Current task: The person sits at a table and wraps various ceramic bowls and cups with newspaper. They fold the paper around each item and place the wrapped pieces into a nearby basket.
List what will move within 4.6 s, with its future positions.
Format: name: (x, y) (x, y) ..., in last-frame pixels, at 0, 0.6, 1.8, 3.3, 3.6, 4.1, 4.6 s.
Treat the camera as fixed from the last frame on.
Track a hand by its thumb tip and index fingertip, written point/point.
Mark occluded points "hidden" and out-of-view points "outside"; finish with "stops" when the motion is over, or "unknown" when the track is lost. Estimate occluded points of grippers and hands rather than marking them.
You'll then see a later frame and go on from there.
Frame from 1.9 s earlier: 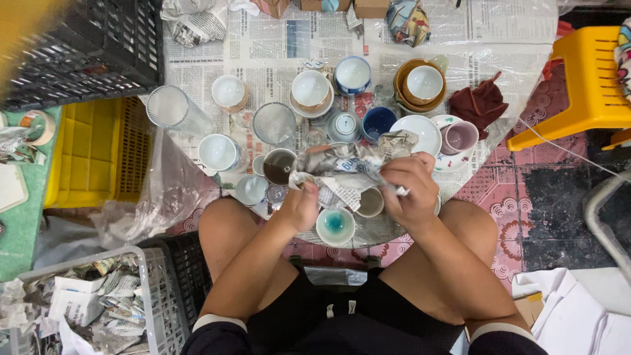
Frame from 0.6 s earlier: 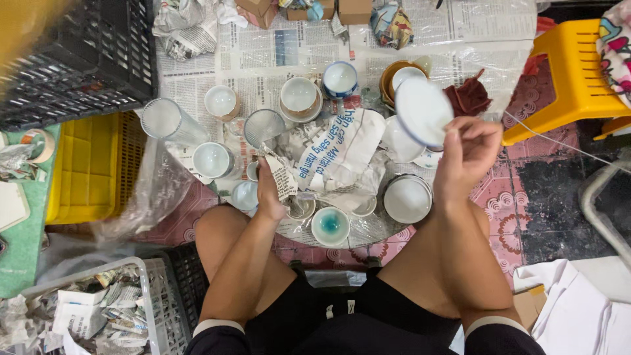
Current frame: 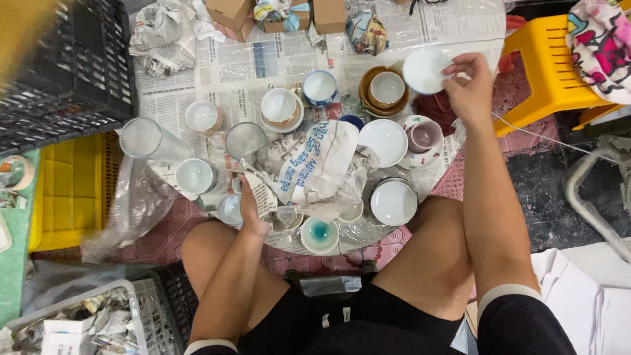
newspaper sheet with blue and red headlines: (311, 170) (317, 186) (355, 199) (351, 194) (316, 163) (326, 169) (321, 165)
shallow white bowl with blue rim: (428, 70) (396, 84) (376, 94) stops
left hand: (257, 190)/(249, 168) (248, 185)/(271, 177) (310, 215)/(309, 178) (291, 201)/(284, 179) (274, 165)/(275, 158) (287, 185)/(286, 168) (268, 167)/(270, 164)
right hand: (445, 81)/(457, 59) (415, 89)/(424, 65) (357, 176)/(369, 158) (387, 180)/(383, 162) (410, 159)/(396, 130) (349, 176)/(394, 122) (366, 171)/(365, 136)

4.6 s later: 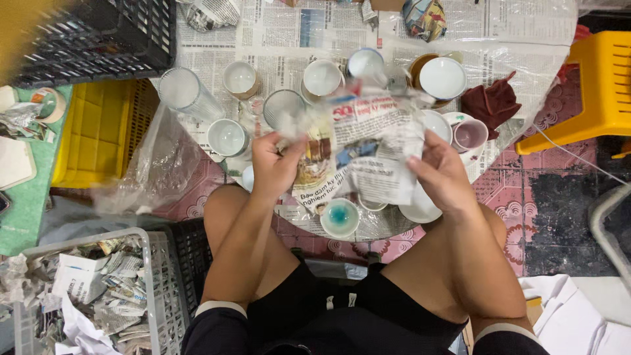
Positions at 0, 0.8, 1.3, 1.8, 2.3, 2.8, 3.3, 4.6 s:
newspaper sheet with blue and red headlines: (360, 146) (378, 113) (366, 163) (365, 177) (364, 228) (373, 202) (378, 186) (361, 190)
left hand: (305, 140)/(307, 137) (323, 160)/(323, 150) (308, 148)/(305, 156) (293, 171)/(308, 182) (363, 204)/(362, 186) (365, 195)/(354, 187) (358, 207)/(354, 195) (315, 162)/(328, 169)
right hand: (407, 159)/(411, 123) (441, 134)/(442, 128) (427, 149)/(426, 138) (442, 148)/(434, 155) (408, 179)/(398, 195) (389, 186)/(390, 172) (403, 174)/(410, 160) (404, 170)/(390, 170)

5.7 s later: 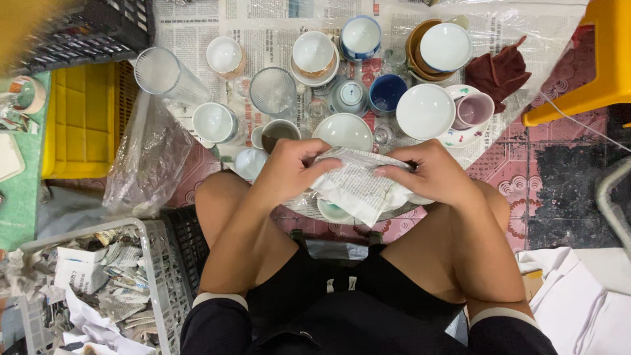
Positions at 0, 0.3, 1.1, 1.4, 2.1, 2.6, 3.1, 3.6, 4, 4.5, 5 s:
newspaper sheet with blue and red headlines: (357, 181) (357, 184) (367, 141) (366, 163) (361, 169) (350, 177) (372, 158) (366, 161) stops
left hand: (338, 165)/(335, 158) (337, 165)/(332, 160) (342, 154)/(345, 137) (334, 162)/(346, 145) (342, 161)/(345, 142) (343, 166)/(349, 152) (371, 172)/(360, 132) (362, 170)/(369, 145) (354, 167)/(357, 153) (355, 162)/(353, 151) (347, 159)/(356, 144)
right hand: (380, 173)/(385, 168) (378, 182)/(380, 176) (382, 151)/(380, 134) (384, 158)/(384, 146) (408, 158)/(377, 159) (361, 177)/(360, 166) (375, 155)/(380, 158) (369, 164)/(383, 148) (377, 160)/(380, 149) (370, 164)/(373, 144) (375, 160)/(378, 146)

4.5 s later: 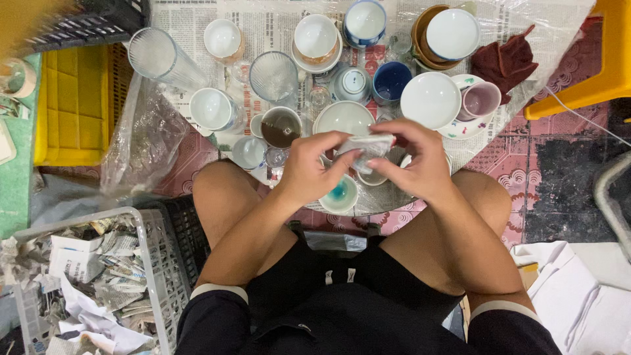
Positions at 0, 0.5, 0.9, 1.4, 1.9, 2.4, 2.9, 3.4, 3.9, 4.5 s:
newspaper sheet with blue and red headlines: (365, 150) (363, 155) (362, 151) (362, 149) (357, 145) (249, 215) (102, 242) (133, 218) hidden hidden
left hand: (357, 155)/(355, 144) (349, 152)/(359, 137) (343, 157)/(365, 152) (354, 155)/(355, 139) (352, 146)/(354, 136) (238, 223)/(225, 216) (107, 243)/(98, 244) (140, 229)/(145, 226) (225, 206)/(228, 188) (389, 129)/(411, 108)
right hand: (372, 157)/(376, 137) (377, 154)/(380, 139) (380, 162)/(375, 138) (372, 154)/(378, 133) (373, 142)/(375, 136) (282, 221)/(267, 199) (221, 303)/(198, 292) (221, 309)/(196, 299) (294, 247)/(278, 233) (430, 71)/(434, 39)

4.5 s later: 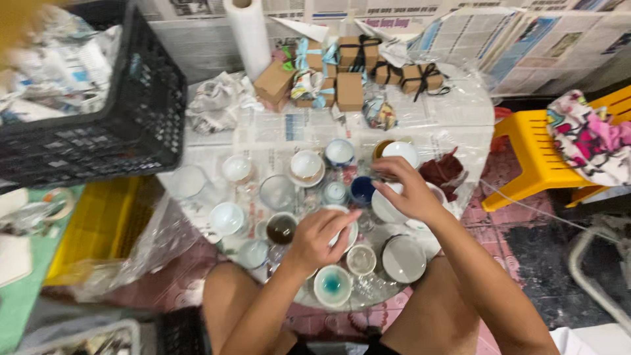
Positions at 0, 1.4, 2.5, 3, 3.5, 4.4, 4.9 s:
newspaper sheet with colorful pictures: (380, 111) (382, 103) (331, 218) (319, 218) (318, 216) (303, 212) (242, 200)
glossy black ceramic dish: hidden hidden hidden hidden hidden (343, 209) (334, 142)
left hand: (349, 227)/(358, 211) (300, 203)/(312, 185) (325, 227)/(338, 218) (283, 204)/(307, 192) (281, 209)/(307, 194) (288, 209)/(289, 192) (230, 201)/(232, 188)
right hand: (376, 186)/(374, 168) (380, 119)/(397, 94) (350, 236)/(357, 237) (360, 244)/(349, 235) (346, 230)/(345, 221) (348, 224)/(341, 211) (356, 144)/(357, 135)

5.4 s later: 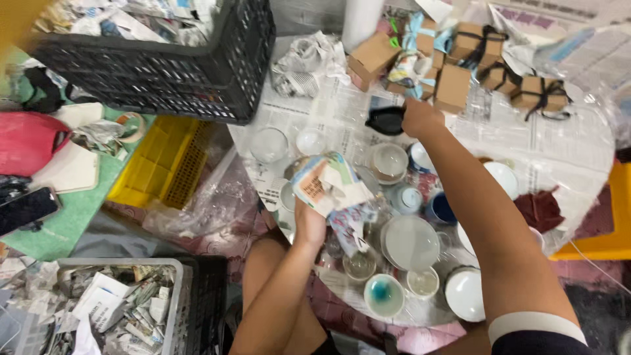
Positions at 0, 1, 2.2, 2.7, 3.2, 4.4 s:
newspaper sheet with colorful pictures: (335, 197) (366, 187) (435, 288) (427, 264) (436, 250) (448, 245)
left hand: (327, 189)/(324, 164) (334, 178)/(344, 164) (416, 242)/(420, 235) (391, 212)/(391, 209) (404, 233)/(404, 230) (397, 216)/(398, 185)
right hand: (409, 116)/(409, 106) (421, 149)/(403, 128) (471, 262)/(467, 257) (464, 261)/(461, 250) (481, 253)/(479, 245) (486, 252)/(525, 224)

